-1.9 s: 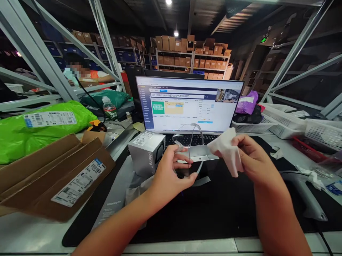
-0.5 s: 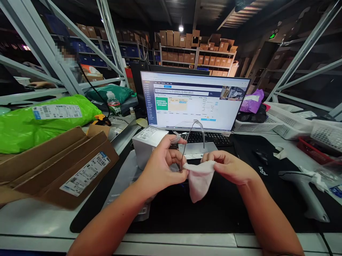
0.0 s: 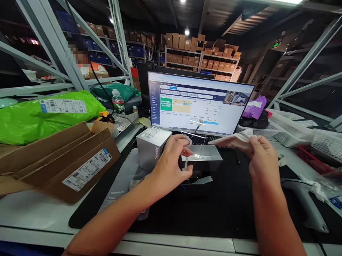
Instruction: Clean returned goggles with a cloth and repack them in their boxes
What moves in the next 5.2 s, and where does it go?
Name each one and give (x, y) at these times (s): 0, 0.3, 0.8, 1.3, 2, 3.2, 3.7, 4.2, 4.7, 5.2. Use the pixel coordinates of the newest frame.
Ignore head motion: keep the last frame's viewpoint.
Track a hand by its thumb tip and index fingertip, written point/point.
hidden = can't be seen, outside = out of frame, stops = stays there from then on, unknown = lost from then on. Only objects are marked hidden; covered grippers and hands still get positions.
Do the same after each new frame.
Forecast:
clear goggles with gray arms: (191, 153) (195, 150) (203, 156) (209, 153) (206, 157) (205, 157) (206, 160) (210, 162) (206, 157) (206, 161)
light gray cleaning cloth: (235, 141) (205, 167) (211, 164) (214, 165) (210, 168) (216, 164) (208, 166) (227, 153) (232, 137) (219, 144)
left hand: (189, 164)/(192, 147) (184, 163)/(195, 150) (197, 169)/(202, 156) (196, 165)/(205, 159) (203, 168)/(201, 165) (197, 166)/(197, 167) (201, 170)/(199, 169) (200, 171)/(201, 171) (194, 162)/(197, 159) (195, 166)/(198, 163)
right hand: (248, 136)/(246, 140) (208, 173)/(204, 175) (201, 169)/(205, 174) (225, 146)/(229, 151) (202, 161)/(211, 157) (240, 152)/(217, 155) (206, 168)/(208, 165) (227, 150)/(223, 146) (247, 142)/(246, 138) (218, 164)/(213, 161)

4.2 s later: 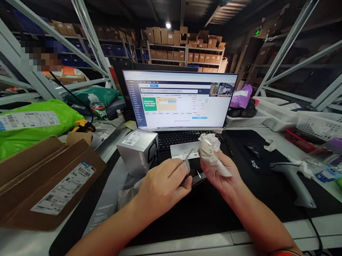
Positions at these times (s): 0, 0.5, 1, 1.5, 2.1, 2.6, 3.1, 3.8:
clear goggles with gray arms: (196, 162) (191, 157) (192, 161) (186, 161) (187, 153) (183, 155) (194, 157) (195, 158)
light gray cleaning cloth: (211, 151) (217, 132) (203, 142) (194, 150) (211, 145) (190, 162) (198, 156) (209, 149)
left hand: (186, 174)/(187, 174) (179, 165)/(181, 162) (181, 168)/(184, 164) (182, 166)/(184, 160) (179, 164)/(181, 160) (180, 165)/(182, 160) (187, 170)/(191, 165) (187, 169)/(190, 166)
right hand: (210, 148)/(207, 144) (232, 135)/(231, 131) (204, 163)/(197, 162) (196, 166)/(187, 166) (225, 131)/(222, 135) (185, 167)/(186, 162) unknown

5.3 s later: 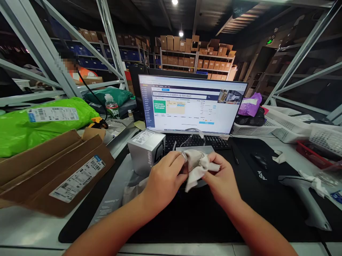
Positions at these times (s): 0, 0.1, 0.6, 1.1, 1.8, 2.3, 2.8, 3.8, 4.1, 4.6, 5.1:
clear goggles with gray arms: (191, 158) (190, 159) (199, 159) (203, 160) (204, 162) (193, 160) (199, 159) (195, 160) (198, 162) (200, 172) (194, 166)
light gray cleaning cloth: (198, 167) (195, 168) (213, 159) (218, 161) (231, 149) (203, 155) (214, 144) (200, 164) (202, 167) (207, 173) (197, 169)
left hand: (185, 166)/(188, 162) (186, 168)/(189, 163) (192, 170)/(195, 166) (193, 169)/(195, 168) (191, 172)/(194, 168) (191, 169)/(193, 165) (192, 169)/(194, 166) (198, 175)/(192, 172) (198, 178)/(195, 174) (199, 184)/(196, 181) (193, 176)/(190, 174)
right hand: (194, 173)/(206, 168) (189, 173)/(205, 173) (208, 153)/(215, 157) (216, 153)/(225, 158) (231, 160)/(224, 154) (204, 175)/(190, 168) (209, 159)/(200, 154) (201, 166)/(206, 156) (202, 166)/(209, 159) (210, 169)/(215, 162) (195, 194)/(202, 169)

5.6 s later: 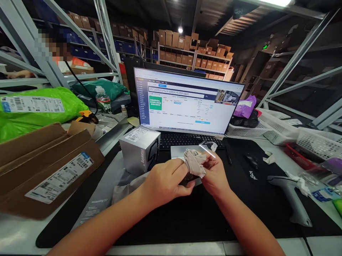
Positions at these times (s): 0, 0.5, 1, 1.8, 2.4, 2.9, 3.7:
clear goggles with gray arms: (192, 164) (198, 169) (194, 168) (195, 165) (194, 161) (191, 162) (191, 164)
light gray cleaning cloth: (196, 162) (201, 157) (197, 165) (210, 176) (206, 153) (193, 155) (193, 171)
right hand: (191, 172)/(201, 165) (198, 162)/(207, 159) (197, 183)/(206, 175) (221, 182)/(220, 184) (217, 164)/(208, 152) (201, 166)/(194, 160) (197, 179)/(193, 177)

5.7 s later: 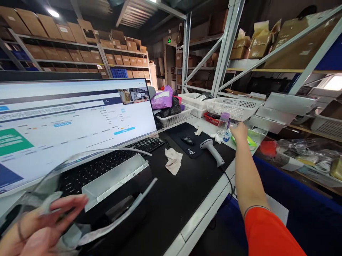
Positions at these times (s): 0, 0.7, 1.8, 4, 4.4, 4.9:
clear goggles with gray arms: hidden (166, 179) (180, 192) (166, 160) (162, 168) (163, 169)
small spray bottle with blue label: (227, 134) hidden (199, 214) (231, 138) stops
white paper tissue: hidden hidden (236, 146) (253, 121) (157, 180) (166, 170)

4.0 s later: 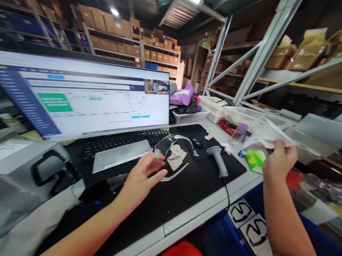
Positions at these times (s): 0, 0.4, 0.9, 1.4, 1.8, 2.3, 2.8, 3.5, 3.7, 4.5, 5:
clear goggles with gray arms: (167, 151) (161, 157) (162, 158) (162, 158) (161, 158) (163, 159) (168, 159) (140, 166) (136, 165) (138, 163) (143, 163)
white paper tissue: (270, 137) (147, 159) (160, 156) (165, 154) (167, 158) (169, 156) (185, 151) (123, 177) (132, 175) (137, 172) (155, 150)
left hand: (168, 171)/(162, 159) (161, 174)/(162, 161) (157, 173)/(162, 167) (160, 170)/(160, 163) (161, 171)/(160, 164) (163, 173)/(163, 166) (158, 171)/(160, 165) (125, 170)/(138, 166) (124, 168)/(134, 165) (136, 168)/(134, 169) (134, 169)/(132, 170)
right hand: (279, 140)/(277, 133) (169, 181)/(165, 180) (169, 165)/(174, 163) (163, 170)/(167, 168) (160, 174)/(165, 173) (163, 172)/(168, 172) (200, 146)/(201, 144) (168, 185)/(160, 184) (156, 161)/(161, 158) (141, 164)/(160, 164) (166, 141)/(164, 131)

